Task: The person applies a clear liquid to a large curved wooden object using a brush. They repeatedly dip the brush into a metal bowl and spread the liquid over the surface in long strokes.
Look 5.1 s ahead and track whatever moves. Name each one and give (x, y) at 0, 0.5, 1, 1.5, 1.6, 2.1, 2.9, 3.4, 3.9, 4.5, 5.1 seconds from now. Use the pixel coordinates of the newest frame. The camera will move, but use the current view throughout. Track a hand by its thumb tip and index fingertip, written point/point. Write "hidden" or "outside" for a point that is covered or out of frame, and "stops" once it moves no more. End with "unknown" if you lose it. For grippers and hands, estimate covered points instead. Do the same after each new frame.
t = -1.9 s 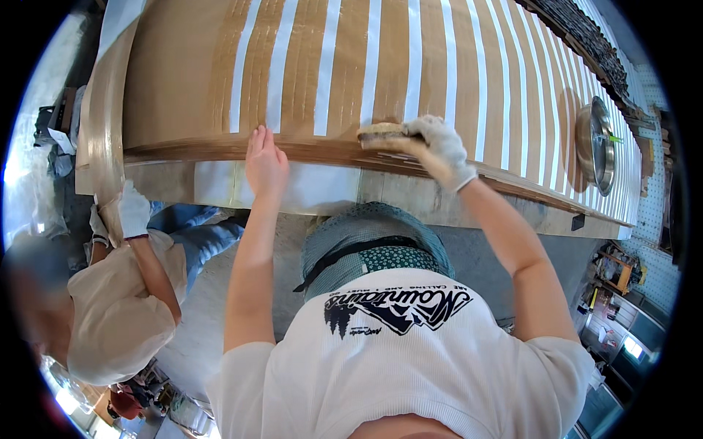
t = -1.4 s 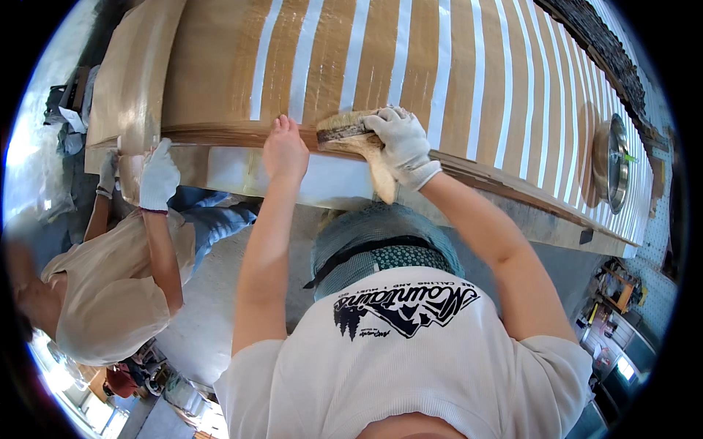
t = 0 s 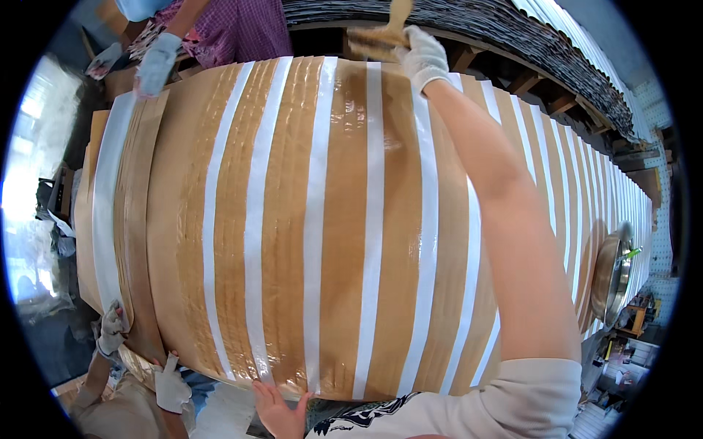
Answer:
wide wooden-handled brush: (379, 38) (333, 31) (365, 33) (379, 41) (385, 63) (262, 82) (263, 117) (397, 134) (439, 217) (347, 313) (261, 351)
left hand: (312, 394)/(269, 371) (313, 395)/(273, 378) (315, 395)/(276, 380) (314, 396)/(275, 382) (315, 397)/(276, 382) (318, 395)/(277, 382) (318, 393)/(278, 381) (316, 386)/(281, 372) (305, 390)/(280, 372) (286, 390)/(272, 371) (267, 385)/(247, 368)
right hand: (392, 53)/(403, 39) (347, 46)/(357, 29) (374, 50)/(383, 33) (390, 56)/(394, 41) (393, 65)/(398, 50) (262, 72)/(272, 67) (259, 112)/(281, 103) (391, 127)/(404, 124) (430, 205)/(441, 194) (343, 321)/(358, 296) (267, 361)/(281, 342)

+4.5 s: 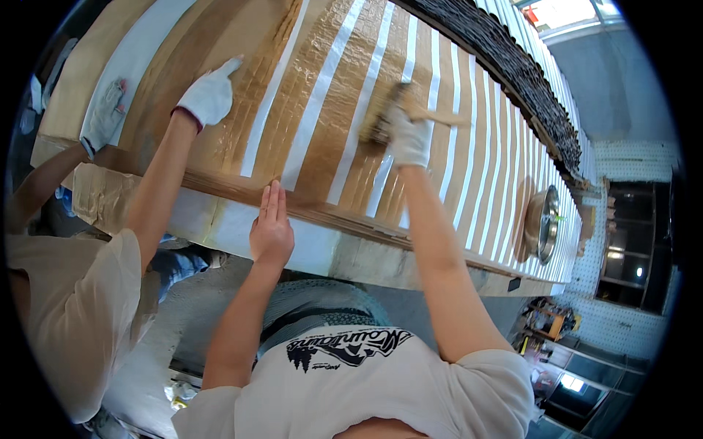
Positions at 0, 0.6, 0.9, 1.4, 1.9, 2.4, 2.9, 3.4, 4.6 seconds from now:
wide wooden-handled brush: (390, 113) (311, 129) (420, 186) (366, 154) (469, 207) (495, 262) (539, 275) (544, 235) (538, 217)
left hand: (282, 222)/(280, 189) (263, 213)/(256, 180) (268, 224)/(260, 192) (260, 212)/(251, 179) (344, 224)/(342, 201) (444, 284)/(446, 272) (459, 258)/(458, 250) (472, 275)/(468, 266) (418, 258)/(424, 240)
right hand: (394, 109)/(396, 108) (317, 136)/(331, 125) (417, 183)/(425, 180) (359, 160)/(368, 157) (470, 211)/(470, 209) (502, 266)/(491, 264) (548, 279)/(541, 274) (545, 236)/(544, 237) (548, 219)/(542, 214)

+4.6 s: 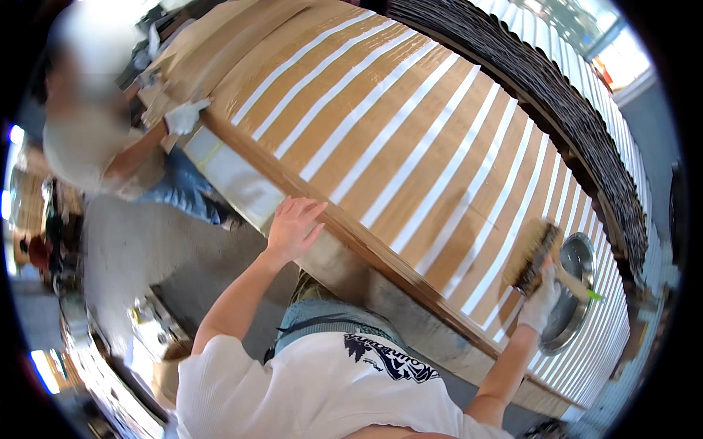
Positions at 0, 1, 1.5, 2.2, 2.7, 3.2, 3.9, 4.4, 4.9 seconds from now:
wide wooden-handled brush: (538, 258) (442, 62) (417, 76) (332, 161) (370, 182) (379, 211) (467, 76) (448, 113) (432, 198)
left hand: (319, 228)/(326, 207) (281, 214)/(300, 205) (277, 216)/(299, 203) (278, 182)/(284, 161) (286, 178)/(284, 161) (314, 195)/(282, 163) (303, 214)/(269, 178) (306, 204)/(275, 171) (313, 192)/(279, 162)
right hand: (551, 261)/(547, 258) (447, 67)/(457, 63) (422, 85)/(424, 76) (345, 169)/(345, 158) (384, 192)/(376, 175) (394, 216)/(396, 200) (473, 84)/(482, 81) (457, 116)/(459, 114) (436, 220)/(441, 212)

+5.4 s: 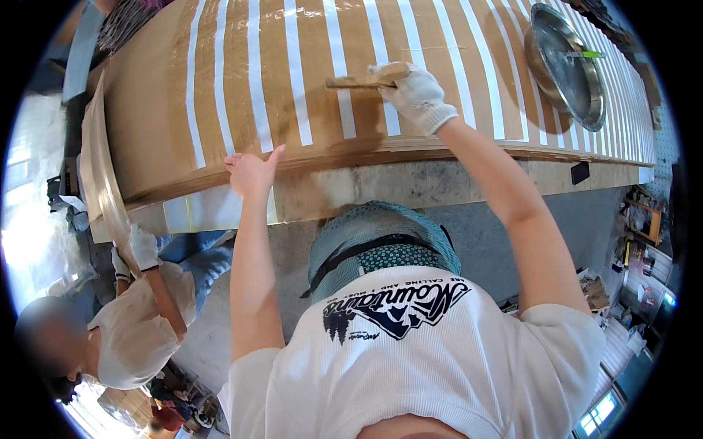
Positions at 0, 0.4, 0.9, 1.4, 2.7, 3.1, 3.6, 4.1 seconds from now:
wide wooden-handled brush: (368, 80) (380, 87) (400, 58) outside (426, 121) (407, 90) (397, 17) outside
left hand: (285, 150)/(235, 156) (282, 151)/(234, 155) (339, 166)/(345, 140) (329, 188)/(342, 168) (331, 171)/(344, 138) (337, 172)/(331, 141) (312, 153)/(263, 158) (315, 158)/(263, 171)
right hand: (386, 93)/(384, 81) (393, 101)/(389, 89) (417, 65)/(425, 51) outside (432, 111)/(441, 104) (425, 94)/(431, 87) (405, 23)/(417, 13) outside

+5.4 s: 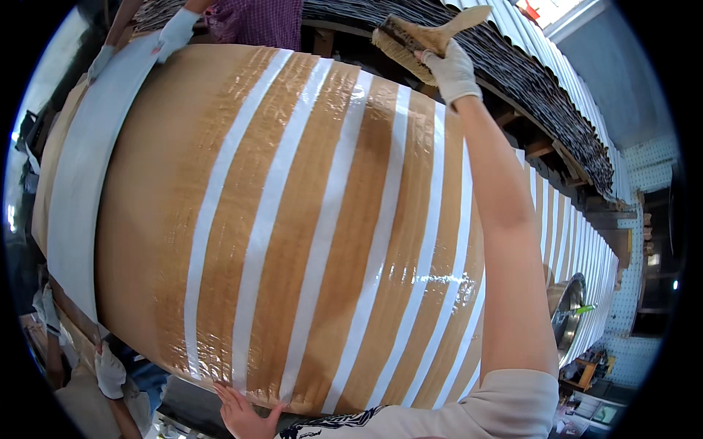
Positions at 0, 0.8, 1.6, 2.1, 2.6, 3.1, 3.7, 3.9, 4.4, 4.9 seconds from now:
wide wooden-handled brush: (415, 43) (344, 20) (492, 141) (338, 118) (377, 145) (486, 256) (371, 293) (479, 334) (403, 351) (263, 360)
left hand: (285, 404)/(234, 386) (283, 406)/(240, 388) (282, 399)/(227, 380) (281, 398)/(227, 379) (284, 394)/(229, 376) (282, 390)/(228, 371) (253, 392)/(226, 369) (259, 401)/(233, 379) (245, 401)/(227, 381) (205, 375)/(194, 355)
right hand: (413, 55)/(423, 45) (345, 32)/(357, 28) (484, 122)/(497, 119) (339, 123)/(350, 120) (378, 154)/(386, 158) (480, 244)/(486, 239) (364, 305)/(386, 284) (477, 324)/(481, 320) (396, 356)/(411, 344) (257, 373)/(278, 356)

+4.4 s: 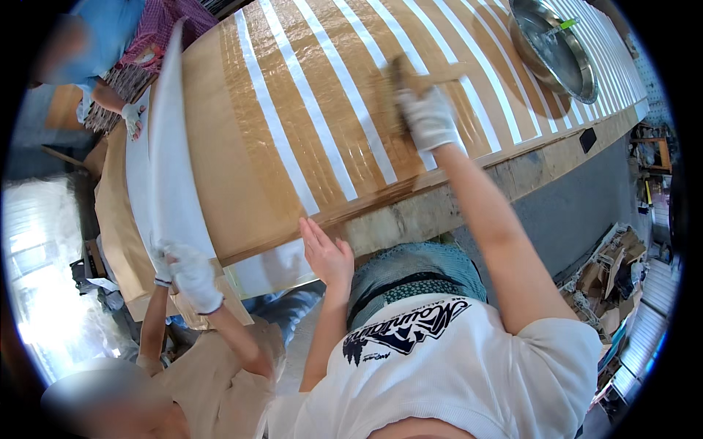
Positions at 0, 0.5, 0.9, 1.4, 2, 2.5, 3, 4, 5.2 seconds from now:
wide wooden-handled brush: (406, 93) (293, 130) (434, 113) (362, 120) (437, 93) (464, 97) (521, 148) (612, 137) (626, 61)
metal bowl with green-handled ladle: (554, 48) (554, 48) (554, 48) (554, 48) (554, 48) (554, 48) (546, 47) (530, 45) (612, 60)
left hand: (337, 243)/(308, 222) (293, 238)/(274, 220) (294, 245)/(277, 223) (351, 225)/(351, 200) (394, 210)/(393, 185) (398, 208)/(392, 179) (400, 207)/(384, 183) (482, 30)/(484, 39) (596, 48)/(596, 58)
right hand: (399, 93)/(412, 90) (293, 142)/(302, 125) (424, 115)/(441, 109) (360, 129)/(372, 111) (437, 108)/(451, 100) (472, 99)/(471, 86) (535, 161)/(528, 148) (622, 137)/(611, 130) (629, 58)/(623, 54)

